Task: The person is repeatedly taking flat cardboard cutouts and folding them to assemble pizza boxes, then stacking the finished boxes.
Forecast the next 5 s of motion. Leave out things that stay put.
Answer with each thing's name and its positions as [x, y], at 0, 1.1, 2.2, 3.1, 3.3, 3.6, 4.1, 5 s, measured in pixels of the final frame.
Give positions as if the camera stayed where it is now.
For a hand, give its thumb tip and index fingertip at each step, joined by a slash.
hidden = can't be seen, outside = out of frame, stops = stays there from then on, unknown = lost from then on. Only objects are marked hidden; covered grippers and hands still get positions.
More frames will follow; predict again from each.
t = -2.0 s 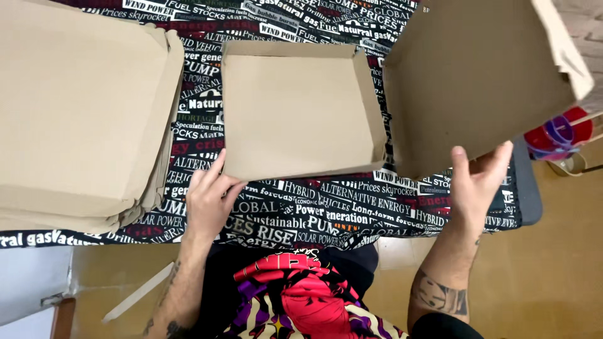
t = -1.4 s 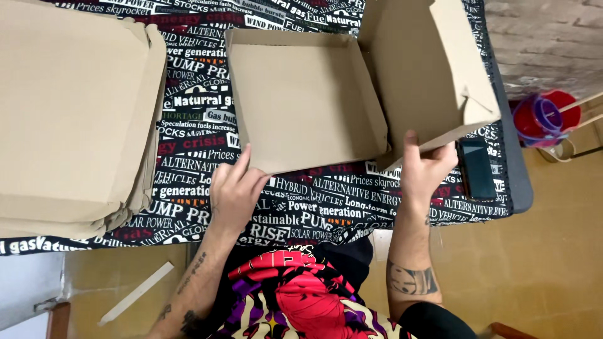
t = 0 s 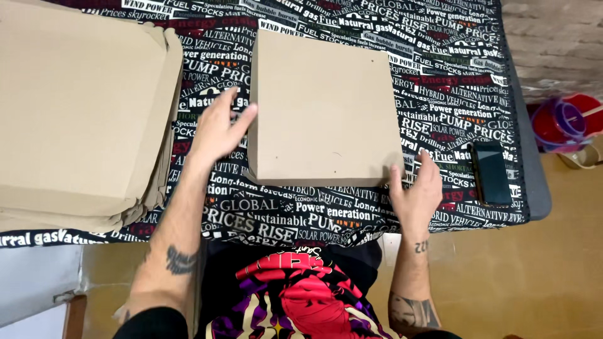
brown cardboard pizza box lid: [325, 108] [326, 107] [311, 111] [318, 103] [322, 103] [355, 81] [435, 29] [433, 25]
brown cardboard pizza box base: hidden hidden hidden hidden hidden hidden [32, 125] [272, 67]
left hand: [258, 106]/[238, 89] [275, 36]/[263, 31] [261, 186]/[252, 172] [262, 170]/[265, 148] [258, 168]/[262, 146] [247, 185]/[245, 163] [146, 179]/[137, 177] [263, 127]/[257, 119]
right hand: [394, 164]/[418, 151] [392, 153]/[399, 148] [370, 165]/[380, 144] [358, 163]/[375, 142] [302, 174]/[297, 147] [336, 138]/[327, 113] [424, 67]/[418, 54] [313, 114]/[321, 107]

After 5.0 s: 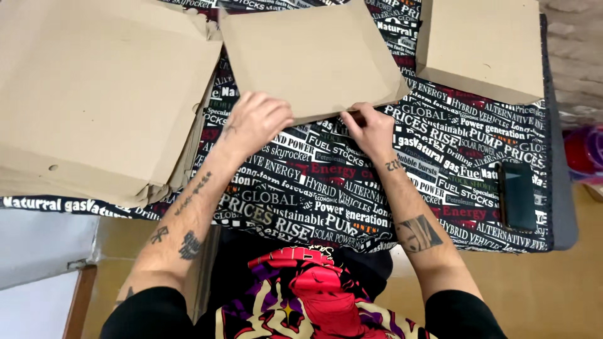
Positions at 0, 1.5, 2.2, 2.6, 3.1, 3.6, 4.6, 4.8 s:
brown cardboard pizza box base: [309, 61] [331, 44] [307, 34] [306, 33] [314, 45] [315, 46] [340, 52] [343, 50]
left hand: [295, 119]/[289, 111] [282, 99]/[279, 93] [252, 83]/[251, 77] [264, 91]/[261, 64] [306, 135]/[292, 107] [316, 134]/[307, 126] [288, 107]/[288, 100] [269, 90]/[273, 75]
right hand: [343, 113]/[351, 107] [342, 106]/[347, 101] [369, 98]/[377, 94] [349, 114]/[350, 114] [356, 123]/[349, 103] [333, 113]/[344, 106] [337, 117]/[338, 108] [350, 110]/[353, 105]

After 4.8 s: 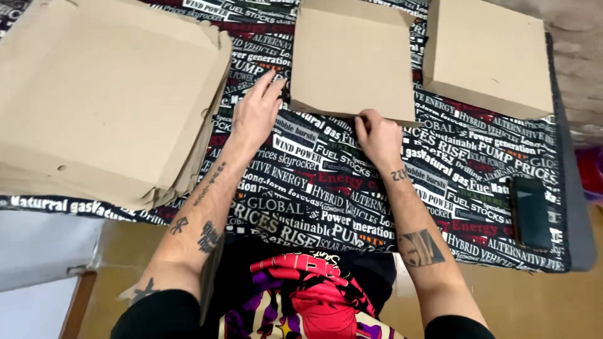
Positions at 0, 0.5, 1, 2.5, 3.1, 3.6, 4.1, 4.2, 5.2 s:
brown cardboard pizza box base: [353, 59] [360, 57] [366, 47] [350, 81] stops
brown cardboard pizza box lid: [108, 96] [91, 97] [90, 92] [298, 152] [288, 150] [299, 181] [355, 193] [360, 198] [355, 198]
left hand: [278, 98]/[283, 83] [188, 124]/[189, 134] [178, 127]/[179, 124] [319, 261]/[327, 244] [281, 269]/[280, 247] [242, 236]/[234, 215] [259, 217]/[267, 192] [233, 177]/[244, 156] [266, 147]/[274, 136]
right hand: [358, 120]/[360, 115] [363, 112]/[369, 99] [355, 123]/[367, 94] [432, 191]/[425, 171] [419, 180]/[404, 161] [420, 204]/[416, 182] [455, 232]/[472, 203] [456, 244]/[470, 211] [450, 242]/[457, 212]

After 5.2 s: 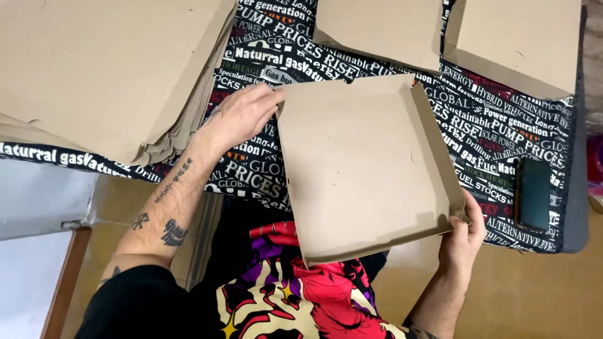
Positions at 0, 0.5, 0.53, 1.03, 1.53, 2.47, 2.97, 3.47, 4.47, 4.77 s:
brown cardboard pizza box base: [380, 25] [380, 25] [380, 25] [380, 25] [386, 20] outside [416, 57] [449, 123] [369, 96] [375, 96]
brown cardboard pizza box lid: [366, 169] [368, 172] [368, 171] [338, 171] [343, 171] [350, 111] [350, 158] [350, 158] hidden hidden
left hand: [274, 109]/[284, 98] [274, 119]/[290, 100] [275, 119]/[290, 98] [267, 204]/[277, 145] [273, 251]/[259, 221] [278, 167]/[270, 162] [271, 170]/[220, 92] [301, 177]/[294, 130] [277, 124]/[270, 114] [276, 124]/[271, 109]
right hand: [455, 220]/[466, 191] [458, 216]/[468, 191] [456, 217]/[465, 191] [393, 267]/[410, 212] [428, 81]/[438, 62] outside/[536, 2] unknown

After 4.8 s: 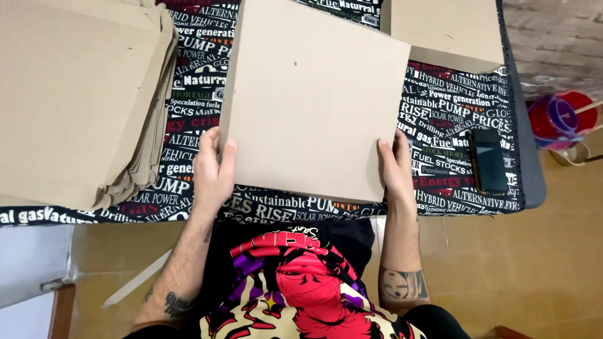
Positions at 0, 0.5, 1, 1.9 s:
brown cardboard pizza box base: [311, 99] [315, 95] [315, 89] [274, 127]
left hand: [230, 142]/[223, 128] [214, 150]/[214, 135] [212, 139]/[218, 126] [143, 85]/[153, 50]
right hand: [382, 140]/[389, 125] [399, 160]/[402, 136] [427, 185]/[409, 127] [380, 196]/[390, 147]

